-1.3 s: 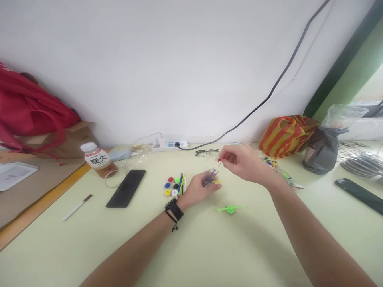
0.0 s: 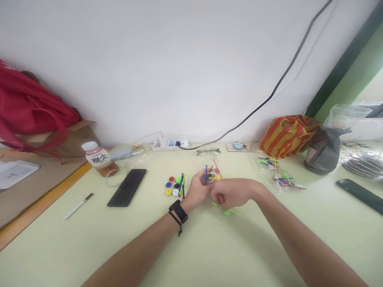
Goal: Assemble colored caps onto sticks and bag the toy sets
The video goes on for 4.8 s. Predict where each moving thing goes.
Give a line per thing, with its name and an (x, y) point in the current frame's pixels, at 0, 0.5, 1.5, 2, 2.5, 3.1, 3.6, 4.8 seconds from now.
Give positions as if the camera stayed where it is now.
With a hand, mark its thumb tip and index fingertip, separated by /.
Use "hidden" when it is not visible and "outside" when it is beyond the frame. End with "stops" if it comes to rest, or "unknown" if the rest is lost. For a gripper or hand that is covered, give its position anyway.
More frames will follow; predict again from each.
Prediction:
red toy spinner: (217, 170) (220, 173) (219, 174) (221, 175) (222, 176) (224, 178) (219, 175) hidden
green toy spinner: (227, 211) (227, 151) (207, 177) (210, 180) (214, 175) (214, 176) (210, 176) (211, 182)
left hand: (222, 185)/(217, 172) (223, 186)/(221, 176) (221, 184)/(220, 176) (222, 187)/(221, 183) (222, 187)/(221, 180) (225, 186)/(221, 179) (224, 182)/(220, 175) (230, 191)/(226, 186)
right hand: (228, 208)/(226, 209) (229, 143)/(226, 141) (215, 157)/(215, 164) (211, 165)/(223, 178) (216, 155)/(230, 169) (216, 158)/(233, 169) (224, 147)/(222, 158) (218, 168)/(215, 172)

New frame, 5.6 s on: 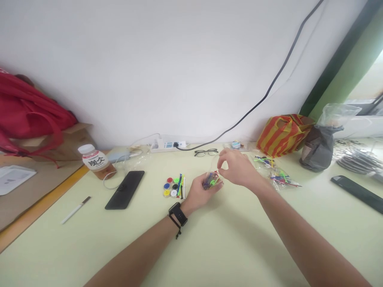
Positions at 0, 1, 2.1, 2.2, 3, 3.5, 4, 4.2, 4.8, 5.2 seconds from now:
clear plastic bag of toy spinners: (212, 179) (209, 181) (206, 208) (207, 209) (206, 208) (206, 211) (207, 215) (207, 219) (206, 215) (209, 220)
red toy spinner: hidden (216, 183) (215, 211) (216, 212) (215, 211) (215, 214) (216, 218) (217, 223) (216, 219) (219, 225)
green toy spinner: (213, 182) (207, 183) (205, 207) (206, 208) (205, 208) (204, 211) (205, 213) (205, 216) (204, 213) (207, 217)
left hand: (224, 185)/(221, 183) (213, 171)/(214, 170) (207, 188)/(207, 188) (204, 186)/(204, 187) (197, 184)/(197, 180) (202, 189)/(202, 186) (204, 191)/(205, 191) (204, 194)/(205, 193) (202, 192)/(201, 191) (204, 196)/(204, 195)
right hand: (221, 169)/(221, 172) (217, 169)/(214, 156) (211, 189)/(213, 192) (213, 188)/(214, 192) (215, 189)/(216, 188) (214, 189)/(213, 186) (212, 191)/(210, 191) (211, 191)/(211, 196) (212, 192)/(210, 194) (211, 192)/(213, 199)

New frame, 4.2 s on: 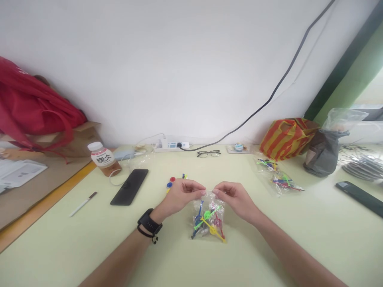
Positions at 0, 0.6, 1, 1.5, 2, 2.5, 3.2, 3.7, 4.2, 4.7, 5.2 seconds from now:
clear plastic bag of toy spinners: (209, 218) (207, 214) (210, 219) (208, 214) (207, 209) (206, 210) (205, 205) (207, 203) (205, 202) (207, 201) (209, 210)
red toy spinner: (218, 222) (217, 218) (220, 224) (218, 217) (216, 214) (215, 214) (214, 208) (215, 204) (213, 202) (213, 201) (218, 211)
green toy spinner: (207, 215) (206, 212) (208, 216) (206, 212) (205, 206) (204, 207) (204, 201) (205, 198) (204, 196) (205, 196) (208, 205)
left hand: (207, 194)/(207, 192) (204, 192)/(204, 191) (206, 195)/(206, 195) (203, 191)/(203, 190) (202, 190)/(201, 188) (198, 190)/(200, 188) (199, 188)/(199, 182) (197, 188)/(197, 186) (198, 187)/(198, 187) (199, 189)/(198, 188) (206, 195)/(206, 197)
right hand: (213, 191)/(213, 196) (215, 191)/(213, 194) (213, 192)/(215, 199) (214, 193)/(213, 192) (215, 191)/(213, 192) (218, 191)/(213, 188) (217, 189)/(214, 183) (220, 187)/(216, 188) (217, 187)/(215, 188) (218, 189)/(216, 189) (213, 195)/(212, 200)

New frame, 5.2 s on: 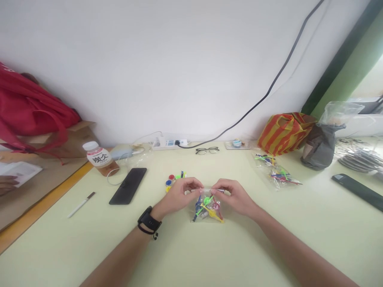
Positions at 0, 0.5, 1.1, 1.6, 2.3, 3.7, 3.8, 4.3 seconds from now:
clear plastic bag of toy spinners: (208, 206) (206, 206) (215, 187) (231, 169) (244, 160) stops
red toy spinner: (217, 206) (214, 207) (221, 188) hidden hidden hidden hidden hidden
green toy spinner: (207, 201) (205, 202) (215, 183) hidden hidden hidden hidden hidden
bunch of colored plastic sticks: (182, 175) (182, 175) (182, 175) (181, 185) (194, 190) (215, 179) stops
white plastic stick: hidden hidden (186, 186) (186, 189) (199, 194) hidden hidden hidden
left hand: (205, 192)/(205, 193) (204, 193)/(199, 195) (185, 169)/(180, 175) (184, 179)/(183, 168) (197, 189)/(199, 176) (197, 186)/(204, 182) (198, 188)/(206, 183) (209, 202)/(209, 200)
right hand: (212, 191)/(211, 196) (214, 193)/(218, 199) (226, 178)/(224, 182) (231, 178)/(229, 183) (237, 175)/(236, 165) (221, 182)/(215, 180) (221, 182)/(215, 180) (225, 181)/(221, 175)

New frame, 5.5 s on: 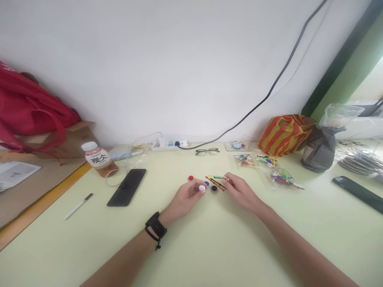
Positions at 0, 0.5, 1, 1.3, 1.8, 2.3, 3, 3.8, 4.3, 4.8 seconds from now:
white round cap: (202, 188) (196, 183) (195, 182) (201, 186) (204, 192) (205, 194) (207, 196) (204, 188) stops
white plastic stick: hidden (219, 186) (210, 188) (220, 185) (208, 191) (205, 195) (206, 198) (204, 191) stops
left hand: (208, 190)/(208, 189) (199, 184)/(199, 182) (199, 184)/(199, 181) (207, 190)/(205, 183) (208, 195)/(211, 192) (209, 197)/(211, 193) (209, 197)/(210, 198) (203, 188)/(204, 184) (206, 193)/(208, 187) (204, 190)/(205, 186)
right hand: (225, 182)/(225, 188) (215, 187)/(209, 191) (213, 193)/(204, 191) (220, 186)/(217, 188) (212, 192)/(210, 195) (213, 196)/(206, 194) (211, 195)/(210, 193) (214, 187)/(225, 205) (207, 194)/(207, 191) (214, 193)/(212, 182)

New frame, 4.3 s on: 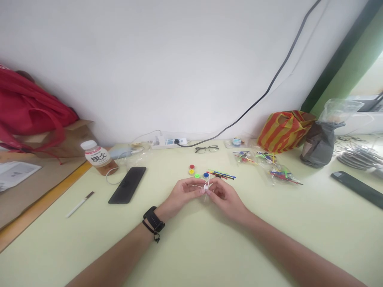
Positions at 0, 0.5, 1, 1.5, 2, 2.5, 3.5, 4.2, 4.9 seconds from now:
white round cap: (206, 187) (205, 187) (207, 189) (216, 185) hidden hidden (251, 180) stops
black round cap: (218, 177) (218, 177) (218, 177) (218, 177) (218, 177) (218, 177) (218, 177) (217, 181) (205, 192)
white plastic stick: (206, 190) (206, 190) (208, 189) (217, 187) (224, 188) (246, 176) (252, 178) stops
black plastic stick: (223, 176) (223, 176) (223, 176) (223, 176) (223, 176) (223, 176) (225, 180) (222, 181) (210, 193)
left hand: (205, 190)/(207, 184) (203, 187)/(205, 183) (205, 190)/(207, 186) (206, 187)/(208, 186) (205, 187)/(206, 186) (205, 188)/(206, 188) (206, 188)/(207, 188) (207, 191)/(207, 188) (211, 197)/(212, 191)
right hand: (207, 191)/(207, 187) (213, 189)/(212, 178) (207, 191)/(210, 194) (216, 185)/(222, 193) (232, 195)/(236, 201) (251, 182)/(253, 185) (228, 179)/(227, 183) (222, 185)/(217, 183) (213, 194)/(205, 188)

